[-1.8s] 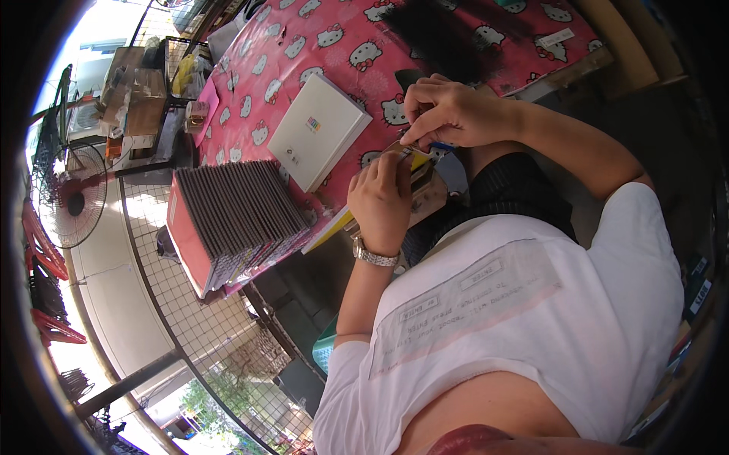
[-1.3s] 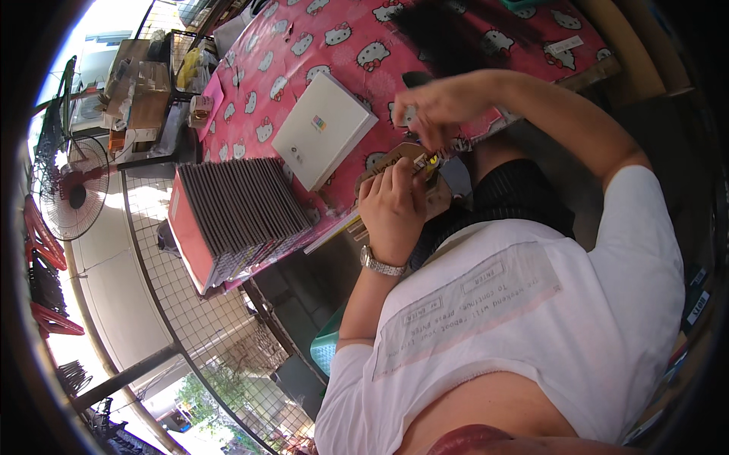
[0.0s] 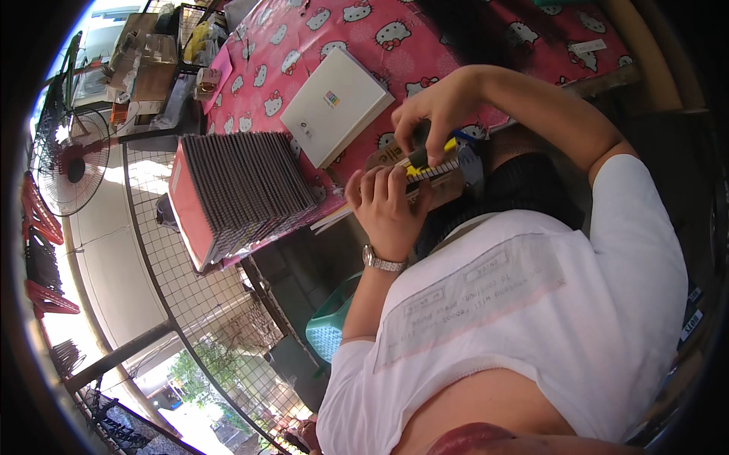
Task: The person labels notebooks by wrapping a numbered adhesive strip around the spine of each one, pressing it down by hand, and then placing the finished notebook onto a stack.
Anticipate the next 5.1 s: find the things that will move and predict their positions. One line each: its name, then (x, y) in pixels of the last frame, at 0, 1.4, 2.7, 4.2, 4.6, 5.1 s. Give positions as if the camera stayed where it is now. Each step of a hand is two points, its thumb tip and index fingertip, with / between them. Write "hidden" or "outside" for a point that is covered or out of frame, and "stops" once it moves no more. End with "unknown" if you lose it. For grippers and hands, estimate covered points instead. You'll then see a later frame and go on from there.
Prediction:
yellow notebook: (390, 182) (399, 174) (421, 169) (410, 164) (419, 164) (422, 144)
black spiral binding coil: (442, 167) (442, 157) (435, 166) (412, 151) (427, 154) (439, 112)
rounded green coil-spinning pad: (419, 157) (368, 177) (354, 168) (442, 43) stops
blue-handled pliers: (465, 135) (465, 135) (465, 135) hidden (439, 127) (360, 214)
left hand: (418, 180)/(405, 168) (374, 208)/(359, 200) (355, 206)/(349, 193) (349, 197)/(340, 191) (354, 201)/(338, 190) (342, 188)/(337, 177)
right hand: (437, 172)/(418, 161) (391, 188)/(376, 179) (374, 183)/(354, 184) (327, 165)/(329, 121) (454, 128)/(439, 107) (401, 221)/(359, 175)

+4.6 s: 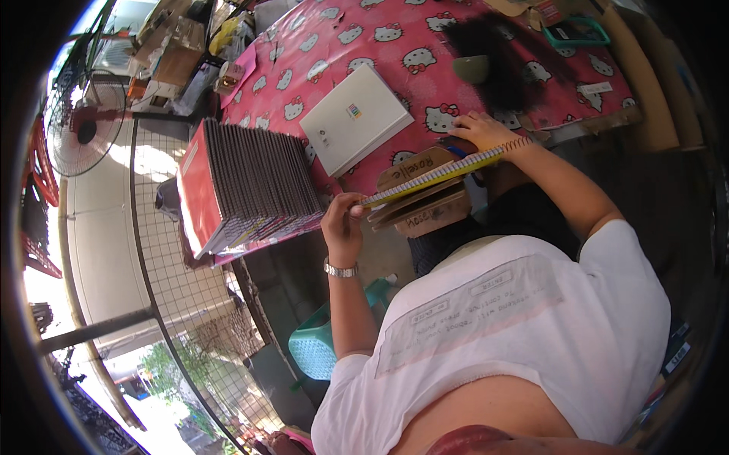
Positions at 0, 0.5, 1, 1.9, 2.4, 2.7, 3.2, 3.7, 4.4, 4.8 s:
yellow notebook: (433, 180) (438, 161) (433, 149) (196, 192) (198, 183) stops
black spiral binding coil: (442, 171) (457, 133) (413, 131) (213, 169) stops
blue-handled pliers: (454, 148) (393, 202) (375, 209) (465, 136) stops
white notebook: (354, 118) (354, 118) (354, 118) (354, 118) (354, 118) (355, 109) (353, 105) (362, 105) (420, 176) (387, 202)
left hand: (366, 207)/(352, 195) (357, 193)/(354, 182) (355, 188)/(354, 176) (187, 244)/(185, 243) (174, 226)/(172, 227) (379, 137)/(373, 126) (369, 134)/(371, 122) (307, 116)/(318, 96) (375, 181)/(393, 160) (422, 181)/(417, 171)
right hand: (466, 152)/(455, 131) (421, 221)/(389, 172) (383, 219)/(370, 192) (482, 59)/(482, 51) (508, 50)/(515, 49) (519, 13)/(526, 8) (502, 45)/(487, 31) (517, 48)/(502, 40) (487, 154)/(467, 149) (468, 196)/(443, 158)

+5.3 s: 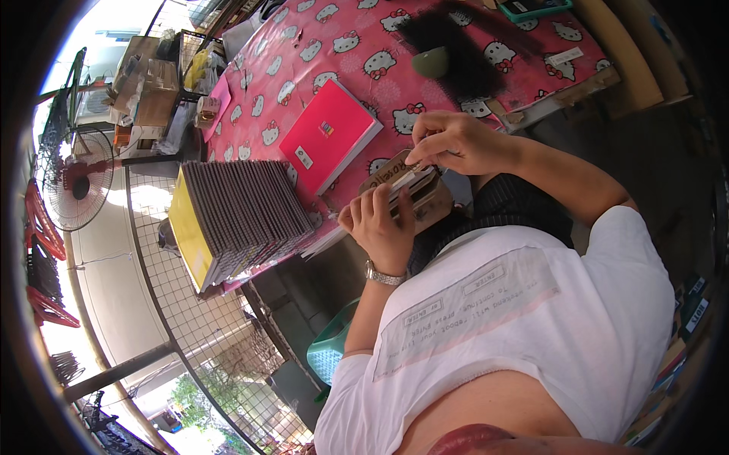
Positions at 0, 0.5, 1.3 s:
white notebook: (364, 207) (364, 210) (352, 216)
left hand: (401, 190)/(388, 186) (401, 191)/(391, 190) (421, 189)/(417, 177)
right hand: (428, 160)/(411, 160) (433, 174)/(419, 174) (417, 76)/(421, 55)

